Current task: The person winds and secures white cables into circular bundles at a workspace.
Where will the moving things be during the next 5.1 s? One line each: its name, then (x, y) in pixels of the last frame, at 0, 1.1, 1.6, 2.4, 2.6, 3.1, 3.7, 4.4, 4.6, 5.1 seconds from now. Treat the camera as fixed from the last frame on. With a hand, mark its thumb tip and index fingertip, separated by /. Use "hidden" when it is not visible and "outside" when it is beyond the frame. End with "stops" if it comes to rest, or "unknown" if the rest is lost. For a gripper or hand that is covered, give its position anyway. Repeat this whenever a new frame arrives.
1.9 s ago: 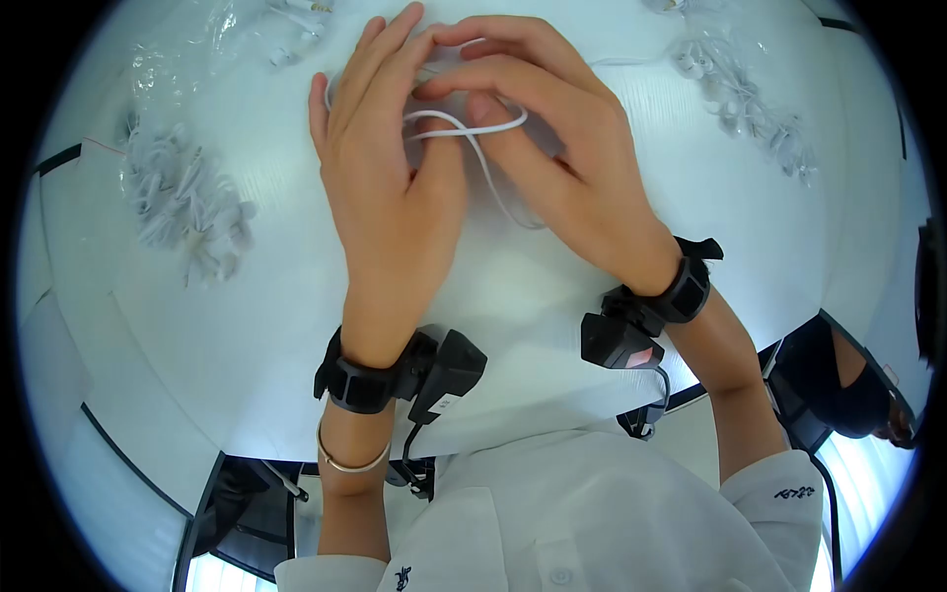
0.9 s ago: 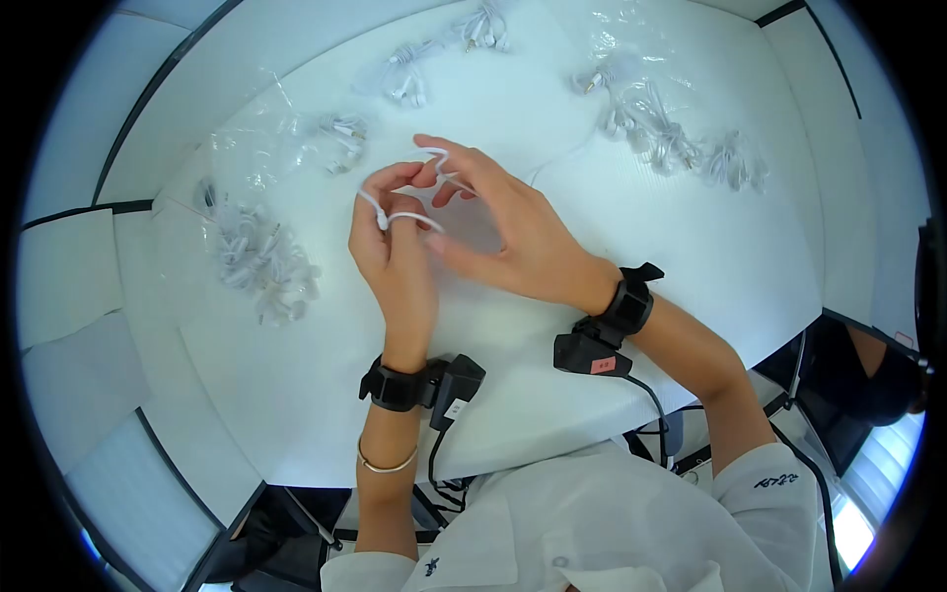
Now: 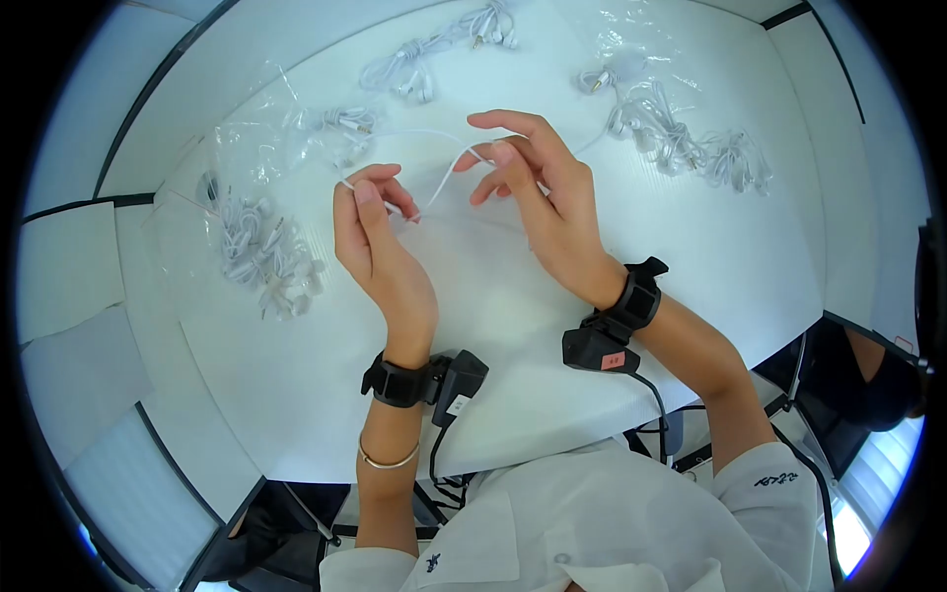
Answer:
white earphone cable: (456, 160) (404, 238) (437, 234) (453, 178) (453, 169) (474, 175) (437, 172) (459, 191) (463, 179) (409, 215)
left hand: (360, 183)/(397, 177) (380, 180)/(419, 201) (457, 189)/(470, 190) (461, 190)/(466, 193) (462, 184)/(476, 205) (475, 195)/(489, 208) (413, 179)/(423, 180) (440, 176)/(464, 186) (453, 179)/(473, 194) (368, 180)/(397, 206)
right hand: (504, 149)/(481, 124) (492, 214)/(474, 147) (468, 248)/(430, 197) (481, 190)/(462, 127) (477, 195)/(445, 124) (483, 173)/(449, 135) (469, 187)/(451, 178) (472, 181)/(461, 153) (483, 170)/(472, 140) (452, 222)/(445, 191)

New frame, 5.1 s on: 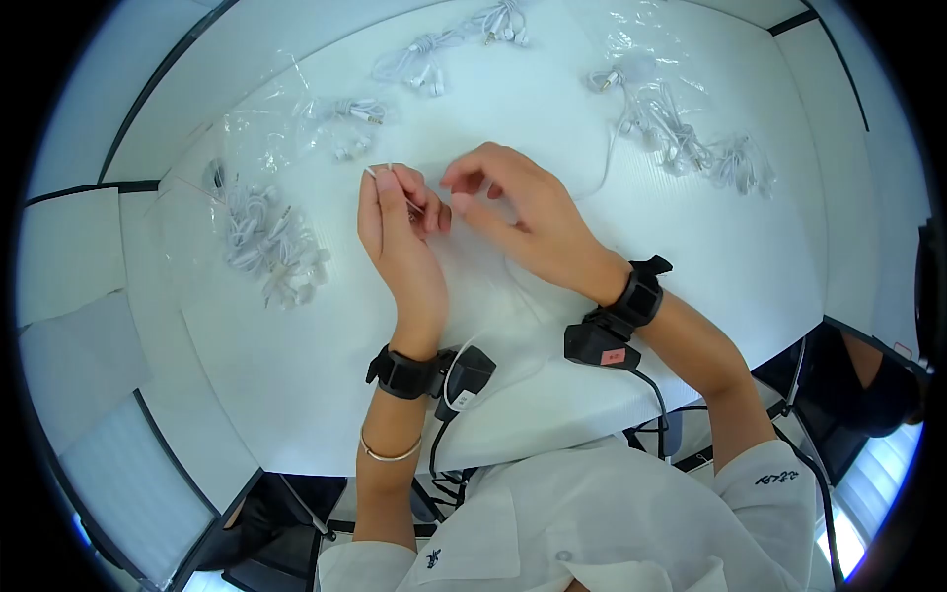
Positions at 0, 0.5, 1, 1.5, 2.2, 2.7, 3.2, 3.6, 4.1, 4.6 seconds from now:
white earphone cable: (422, 204) (418, 228) (425, 237) (435, 213) (449, 205) (454, 219) (469, 179) (476, 172) (480, 174) (484, 165)
left hand: (381, 168)/(410, 195) (352, 184)/(379, 189) (363, 178)/(388, 181) (364, 172)/(396, 183) (422, 161)/(444, 176) (419, 162)/(442, 179) (437, 162)/(462, 184) (459, 175)/(465, 207) (468, 183)/(479, 212) (461, 172)/(464, 216)
right hand: (464, 213)/(458, 182) (454, 244)/(463, 226) (457, 250)/(450, 239) (472, 218)/(468, 206) (476, 210)/(472, 197) (477, 204)/(472, 196) (483, 188)/(474, 167) (496, 168)/(496, 151) (498, 167)/(499, 153) (505, 160)/(501, 134)

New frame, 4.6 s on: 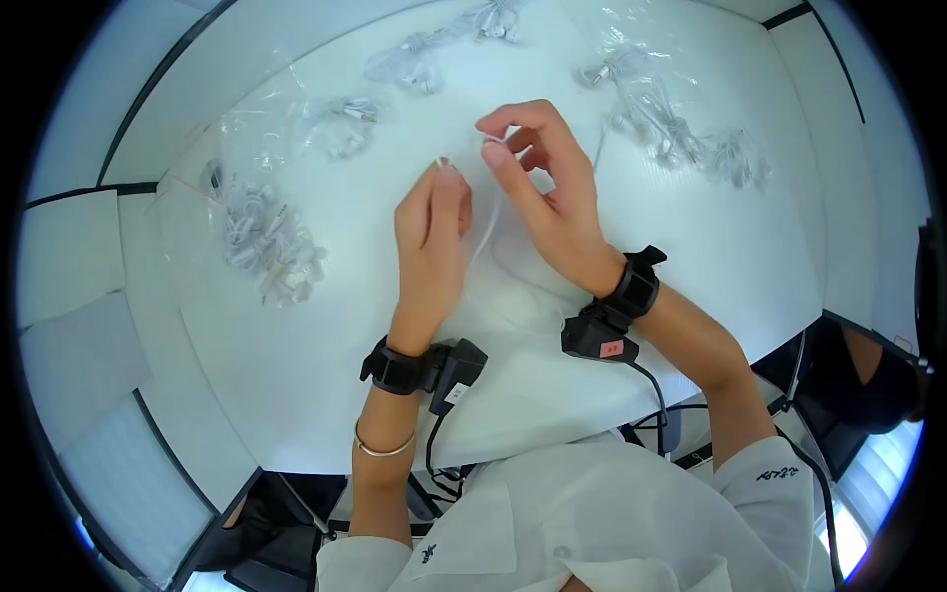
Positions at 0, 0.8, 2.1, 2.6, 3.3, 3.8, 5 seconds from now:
white earphone cable: (471, 160) (453, 187) (458, 166) (463, 159) (480, 165) (480, 165) (404, 209)
left hand: (448, 168)/(452, 211) (435, 157)/(454, 200) (447, 157)/(465, 192) (457, 163)/(459, 212) (477, 171)/(477, 218) (467, 171)/(478, 211) (362, 157)/(403, 162)
right hand: (490, 155)/(486, 130) (475, 171)/(485, 155) (475, 167)/(484, 146) (478, 160)/(485, 134) (510, 128)/(502, 167) (505, 125)/(487, 150) (445, 252)/(451, 244)

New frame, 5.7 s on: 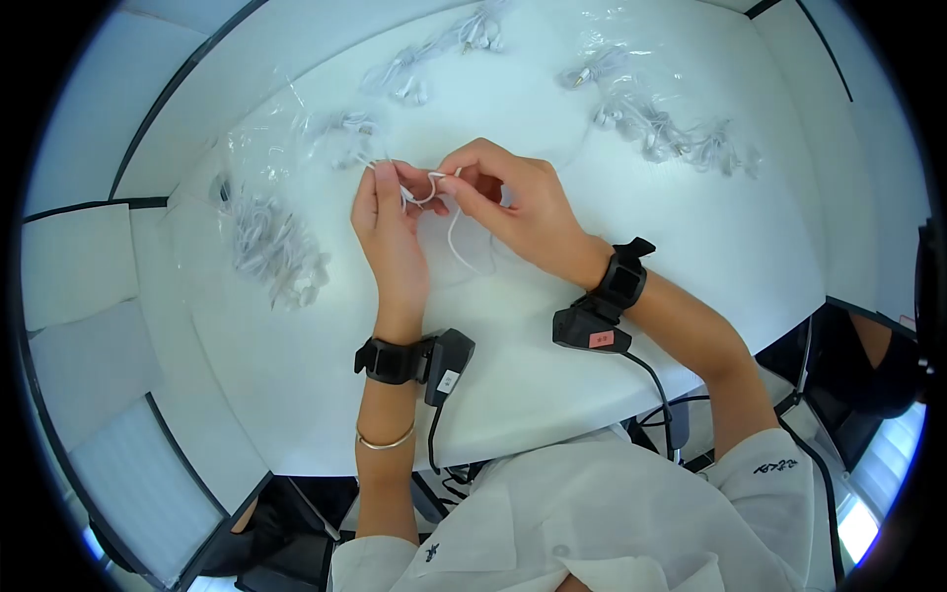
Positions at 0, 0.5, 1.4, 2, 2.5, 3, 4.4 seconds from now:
white earphone cable: (426, 192) (429, 188) (449, 165) (449, 166) (422, 160) (425, 167) (437, 161)
left hand: (378, 162)/(416, 175) (405, 158)/(437, 177) (409, 160)/(430, 196) (419, 162)/(436, 197) (373, 168)/(400, 199) (407, 162)/(436, 189) (414, 163)/(433, 196)
right hand: (450, 188)/(451, 179) (447, 185)/(447, 180) (503, 142)/(482, 126) (453, 179)/(441, 138) (464, 181)/(458, 189) (447, 197)/(437, 207) (464, 166)/(450, 148)

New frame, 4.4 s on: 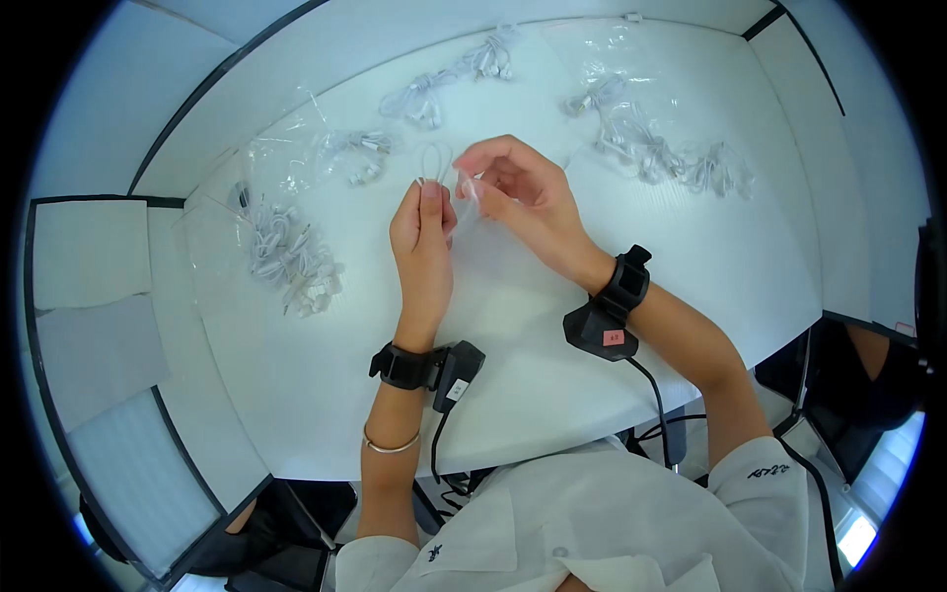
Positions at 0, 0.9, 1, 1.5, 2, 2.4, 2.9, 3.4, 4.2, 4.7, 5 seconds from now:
white earphone cable: (450, 181) (470, 181) (470, 182) (475, 168) (474, 168) (473, 174) (473, 175) (455, 174) (472, 194) (481, 187) (484, 192)
left hand: (428, 182)/(445, 213) (447, 182)/(458, 217) (450, 182)/(460, 219) (458, 184)/(468, 222) (461, 187)/(468, 225) (465, 187)/(472, 225) (464, 184)/(473, 221) (432, 179)/(451, 210) (473, 192)/(483, 222) (476, 197)/(488, 225) (489, 194)/(501, 232)
right hand: (474, 186)/(462, 169) (484, 173)/(491, 171) (483, 173)/(490, 171) (483, 170)/(483, 153) (488, 165)/(478, 167) (482, 164)/(451, 186) (475, 167)/(454, 187) (471, 179)/(459, 169) (474, 178)/(508, 186) (485, 161)/(514, 171) (490, 163)/(520, 172)

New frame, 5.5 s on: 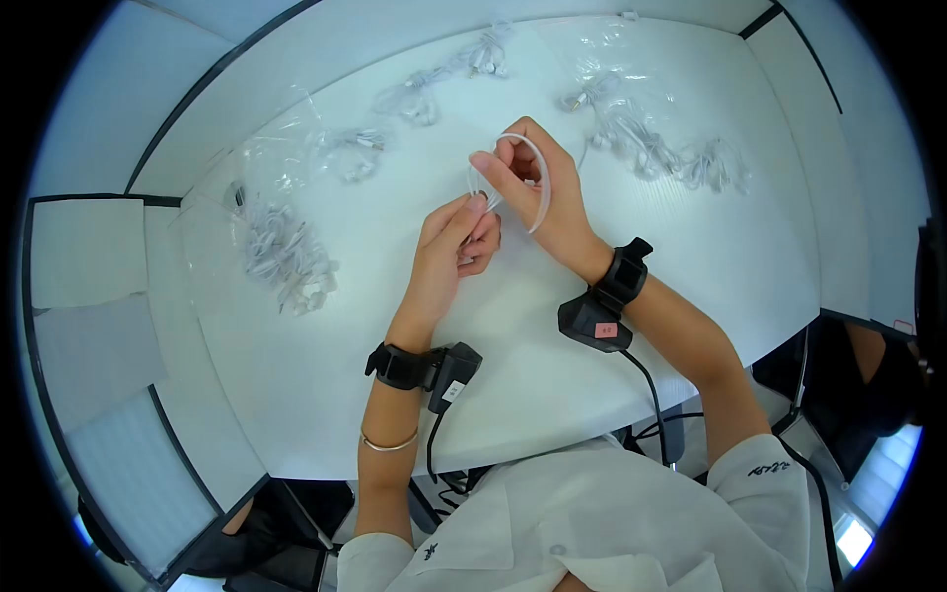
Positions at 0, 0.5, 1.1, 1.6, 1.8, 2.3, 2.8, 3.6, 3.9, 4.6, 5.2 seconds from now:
white earphone cable: (485, 186) (465, 167) (438, 173) (447, 185) (452, 183) (452, 182) (454, 176) (469, 175) (476, 177) (481, 180) (478, 188)
left hand: (479, 193)/(469, 236) (446, 180)/(458, 221) (415, 180)/(435, 216) (433, 181)/(446, 217) (437, 177)/(456, 214) (439, 177)/(461, 205) (442, 181)/(458, 215) (454, 182)/(462, 222) (466, 182)/(471, 224) (480, 189)/(478, 231) (468, 188)/(467, 201)
right hand: (476, 161)/(508, 163) (482, 152)/(486, 149) (484, 164)/(483, 166) (466, 179)/(466, 190) (466, 177)/(467, 190) (461, 179)/(466, 183) (461, 179)/(472, 173) (469, 170)/(469, 183) (478, 160)/(489, 181) (480, 157)/(484, 187) (482, 164)/(502, 192)

